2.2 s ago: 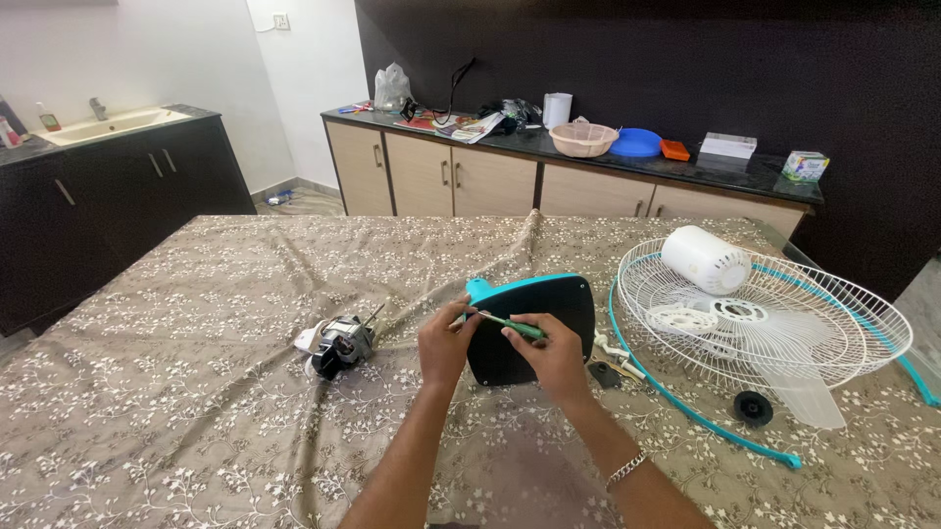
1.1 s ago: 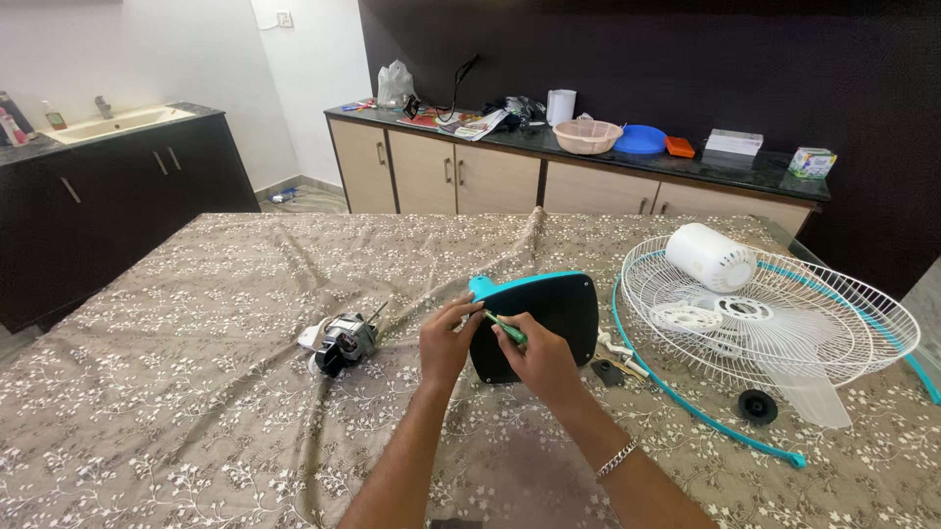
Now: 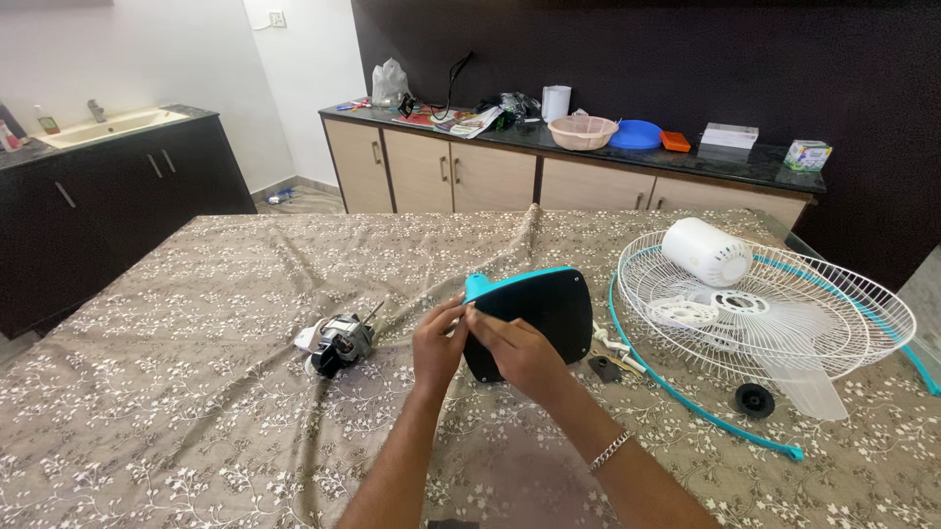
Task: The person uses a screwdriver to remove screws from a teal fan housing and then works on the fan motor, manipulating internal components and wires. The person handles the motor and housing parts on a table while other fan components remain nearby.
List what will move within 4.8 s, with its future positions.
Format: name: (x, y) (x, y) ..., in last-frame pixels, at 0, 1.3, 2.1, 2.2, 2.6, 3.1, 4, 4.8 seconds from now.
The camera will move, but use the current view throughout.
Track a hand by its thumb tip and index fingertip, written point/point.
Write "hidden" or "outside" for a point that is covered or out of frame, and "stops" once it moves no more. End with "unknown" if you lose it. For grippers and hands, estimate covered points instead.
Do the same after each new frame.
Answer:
right hand: (486, 341)/(468, 311) (478, 341)/(462, 321) (479, 349)/(473, 328) (484, 350)/(474, 324) (472, 353)/(462, 336) (469, 353)/(461, 333) (478, 348)/(472, 338) (482, 338)/(472, 328)

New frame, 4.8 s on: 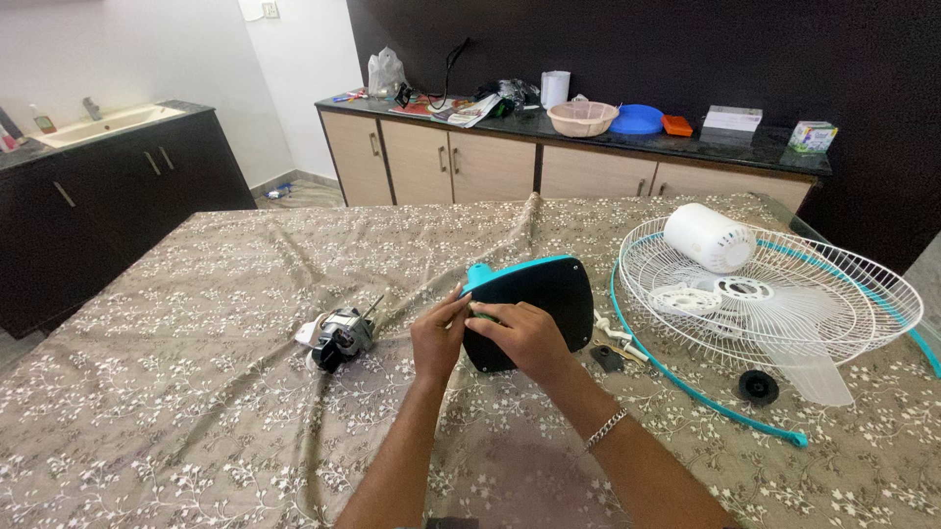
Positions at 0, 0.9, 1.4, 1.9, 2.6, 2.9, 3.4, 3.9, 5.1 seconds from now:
teal fan base with black bottom plate: (528, 310) (526, 309) (510, 301) (502, 299) (506, 298) (508, 297) (507, 299) (484, 323) (474, 322)
green-handled screwdriver: (479, 312) (490, 311) (498, 308) (492, 310) (496, 308) (496, 306) (502, 317) (578, 300) (550, 333)
left hand: (467, 308)/(468, 294) (477, 315)/(449, 278) (481, 312)/(454, 274) (479, 315)/(449, 281) (484, 316)/(460, 277) (487, 315)/(464, 275) (475, 311)/(453, 276) (431, 310)/(425, 281) (369, 359)/(336, 310)
right hand: (482, 329)/(472, 319) (487, 316)/(505, 313) (494, 313)/(511, 310) (492, 318)/(507, 319) (498, 312)/(503, 322) (501, 312)/(510, 322) (503, 302)/(493, 322) (539, 304)/(568, 303) (523, 342)/(541, 337)

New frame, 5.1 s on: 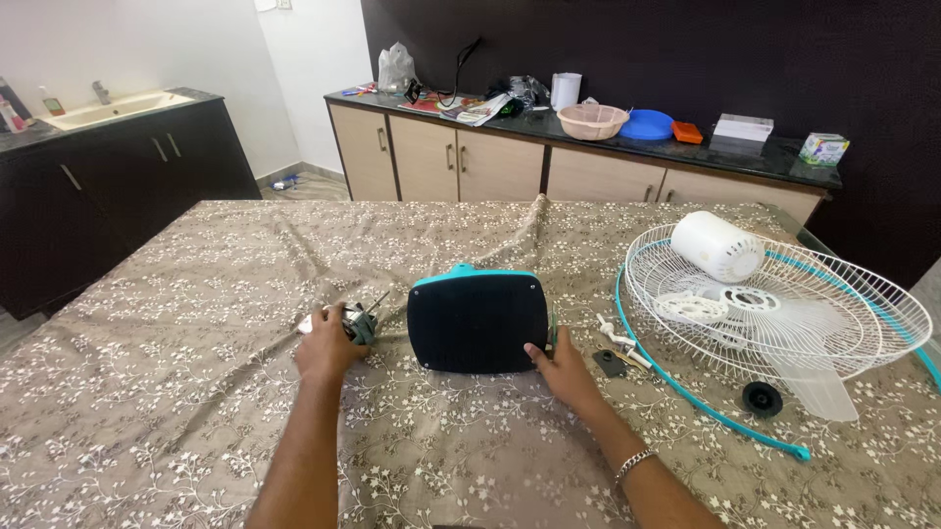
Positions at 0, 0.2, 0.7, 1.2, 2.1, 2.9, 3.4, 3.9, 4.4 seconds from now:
teal fan base with black bottom plate: (478, 322) (470, 320) (393, 341) (362, 341) (362, 341) (323, 323) stops
green-handled screwdriver: (553, 336) (549, 338) (471, 356) hidden hidden hidden hidden hidden hidden
metal fan motor: (347, 326) (342, 325) (262, 280) (427, 241) (525, 343) (518, 338) (517, 337) (519, 348) (519, 348)
left hand: (371, 355)/(339, 304) (370, 353)/(330, 310) (301, 299)/(230, 270) (448, 286)/(418, 212) (521, 383)/(528, 317) (397, 318)/(401, 304) (493, 335)/(480, 308) (477, 330)/(473, 344) (506, 368)/(479, 330)
right hand: (525, 344)/(544, 340) (528, 349)/(537, 336) (454, 371)/(459, 352) (509, 341)/(515, 338) (565, 357)/(565, 317) (556, 356)/(554, 357) (556, 334)/(573, 346) (562, 342)/(572, 330) (512, 391)/(540, 328)

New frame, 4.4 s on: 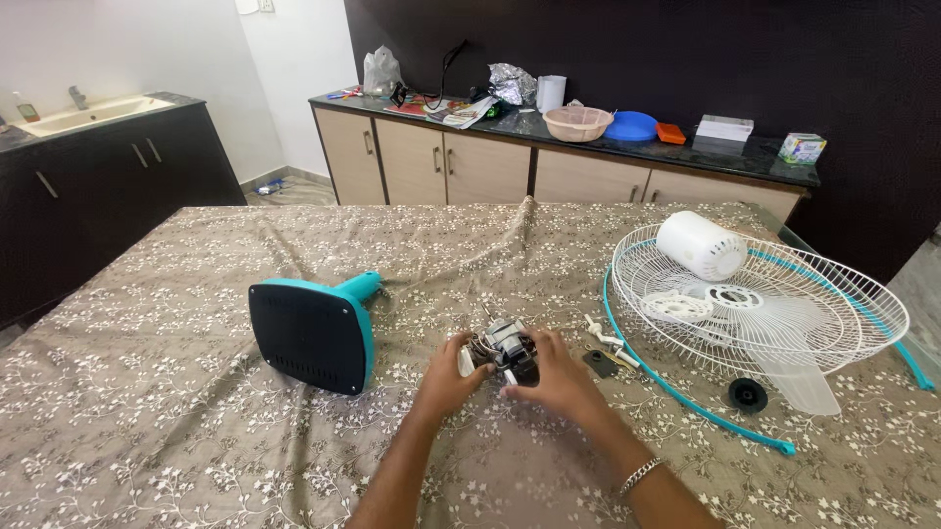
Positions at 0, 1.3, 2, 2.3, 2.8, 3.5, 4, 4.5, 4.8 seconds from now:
left hand: (494, 370)/(468, 332) (517, 397)/(511, 346) (506, 372)/(520, 335) (513, 377)/(522, 336) (516, 376)/(506, 325) (513, 375)/(503, 328) (511, 371)/(505, 325) (511, 369)/(503, 325) (493, 372)/(493, 324)
right hand: (501, 393)/(528, 329) (556, 349)/(562, 349) (625, 346)/(618, 336) (617, 355)/(619, 347) (632, 346)/(638, 349) (606, 351)/(607, 346) (649, 375)/(650, 371) (632, 383)/(628, 371) (631, 383)/(630, 375)

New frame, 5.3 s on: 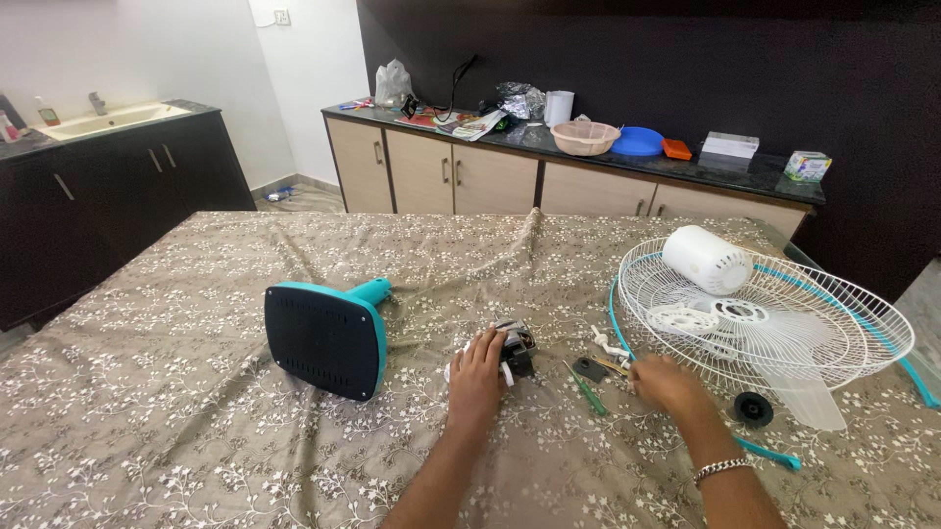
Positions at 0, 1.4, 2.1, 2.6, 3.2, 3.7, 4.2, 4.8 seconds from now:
green-handled screwdriver: (587, 392) hidden hidden hidden hidden (576, 383) (570, 363) (551, 364)
right hand: (635, 384)/(636, 384) (521, 349)/(527, 344) (522, 354)/(520, 345) (517, 351)/(515, 348) (525, 339)/(537, 333) (572, 387)/(581, 378) (567, 341)/(554, 330) (549, 373)/(552, 358)

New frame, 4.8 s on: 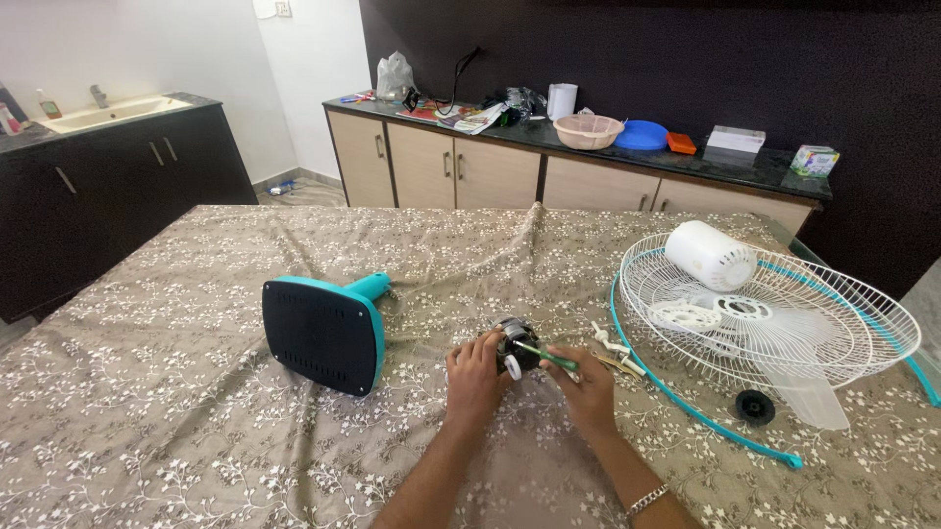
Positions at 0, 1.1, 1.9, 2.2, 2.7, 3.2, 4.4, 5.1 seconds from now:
green-handled screwdriver: (550, 357) (540, 375) (538, 361) (537, 355) (528, 347) stops
right hand: (547, 367)/(550, 352) (527, 380)/(537, 368) (530, 362)/(537, 349) (528, 358)/(536, 342) (532, 364)/(526, 347) (525, 363)/(521, 346) (537, 375)/(531, 345) (529, 376)/(527, 351)

